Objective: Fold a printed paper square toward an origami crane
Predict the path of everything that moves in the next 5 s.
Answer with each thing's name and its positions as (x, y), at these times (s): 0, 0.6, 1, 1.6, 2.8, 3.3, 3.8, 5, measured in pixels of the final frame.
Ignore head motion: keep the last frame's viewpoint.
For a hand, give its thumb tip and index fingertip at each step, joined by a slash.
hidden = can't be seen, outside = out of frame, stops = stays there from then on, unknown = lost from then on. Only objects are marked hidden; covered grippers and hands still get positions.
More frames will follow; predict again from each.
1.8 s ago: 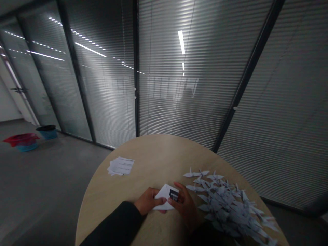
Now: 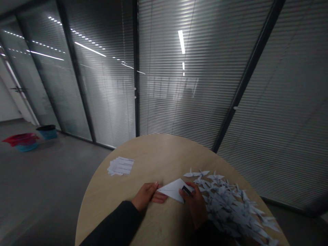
printed paper square: (176, 190) (175, 191) (176, 191) (170, 197) (170, 199) (167, 186) stops
left hand: (160, 182)/(165, 191) (168, 196)/(168, 195) (166, 197)/(171, 196) (168, 213)/(168, 215) (173, 212)/(170, 217) (171, 196)/(170, 201) (174, 198)/(171, 204) (172, 199)/(170, 202)
right hand: (181, 189)/(185, 184) (180, 189)/(186, 184) (181, 188)/(186, 184) (175, 195)/(179, 186) (174, 198)/(177, 183) (170, 197)/(176, 183) unknown

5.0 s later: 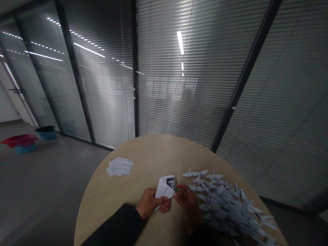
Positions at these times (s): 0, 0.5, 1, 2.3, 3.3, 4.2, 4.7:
printed paper square: (166, 187) (166, 187) (167, 187) (172, 184) (176, 182) (167, 186) (166, 187)
left hand: (171, 198)/(168, 202) (171, 198)/(169, 202) (171, 197)/(170, 203) (169, 196)/(166, 203) (166, 194)/(164, 202) (168, 201)/(164, 179) (166, 196)/(160, 175)

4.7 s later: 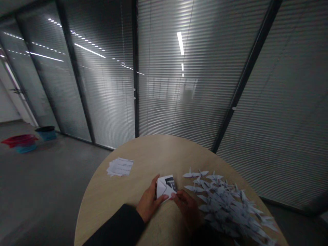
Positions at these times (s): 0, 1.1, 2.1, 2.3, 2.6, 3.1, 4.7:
printed paper square: (166, 187) (164, 188) (162, 190) (161, 187) (161, 187) (162, 187) (161, 202)
left hand: (166, 196)/(160, 175) (161, 182)/(162, 183) (161, 184)/(162, 186) (158, 181)/(159, 182) (158, 180)/(159, 180) (158, 180)/(160, 179) (160, 181)/(162, 193)
right hand: (172, 194)/(173, 198) (174, 192)/(171, 199) (170, 196)/(168, 192) (170, 196)/(169, 196) (169, 196)/(171, 198) (172, 195)/(177, 195) (174, 198)/(166, 191)

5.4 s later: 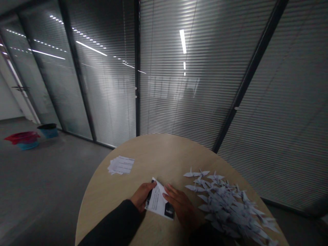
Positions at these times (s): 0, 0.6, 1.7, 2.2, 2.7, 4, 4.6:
printed paper square: (159, 201) (159, 201) (164, 205) (162, 205) (161, 208) (163, 208) (161, 212)
left hand: (159, 181)/(160, 192) (160, 182)/(160, 191) (168, 191)/(165, 193) (165, 185)/(164, 191) (162, 183)/(159, 191) (165, 186)/(161, 196) (167, 190)/(158, 198)
right hand: (172, 203)/(163, 195) (171, 203)/(162, 196) (168, 196)/(169, 205) (167, 198)/(168, 206) (164, 200)/(167, 207) (167, 199)/(169, 207) (164, 201)/(169, 210)

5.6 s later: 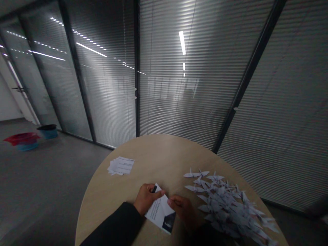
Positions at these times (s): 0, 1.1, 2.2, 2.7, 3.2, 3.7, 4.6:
printed paper square: (160, 211) (160, 204) (160, 202) (159, 202) (160, 203) (164, 209) (162, 207)
left hand: (166, 191)/(161, 198) (164, 185)/(159, 193) (160, 182)/(155, 189) (157, 178)/(155, 185) (155, 176)/(153, 188) (162, 196)/(168, 192) (160, 212)/(168, 199)
right hand: (167, 200)/(167, 207) (169, 197)/(167, 202) (173, 195)/(172, 202) (172, 195)/(171, 202) (173, 196)/(172, 203) (175, 201)/(174, 204) (169, 210)/(166, 199)

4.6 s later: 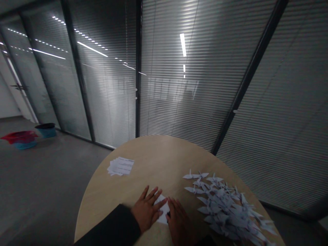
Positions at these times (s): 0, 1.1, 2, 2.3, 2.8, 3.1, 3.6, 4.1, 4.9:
printed paper square: (162, 209) (160, 208) (165, 189) (163, 189) (164, 190) (166, 192) (167, 193) (167, 193) (167, 196)
left hand: (161, 214)/(168, 200) (157, 196)/(158, 194) (161, 184)/(165, 182) (160, 183)/(165, 181) (163, 183)/(165, 182) (164, 185)/(167, 185) (171, 194)/(171, 194) (169, 191)/(170, 193) (169, 192)/(167, 194)
right hand: (169, 212)/(166, 201) (173, 209)/(164, 201) (164, 202)/(158, 194) (160, 207)/(157, 201) (170, 198)/(170, 200) (172, 195)/(172, 199) (174, 194)/(175, 199) (173, 194)/(179, 188) (172, 196)/(172, 197)

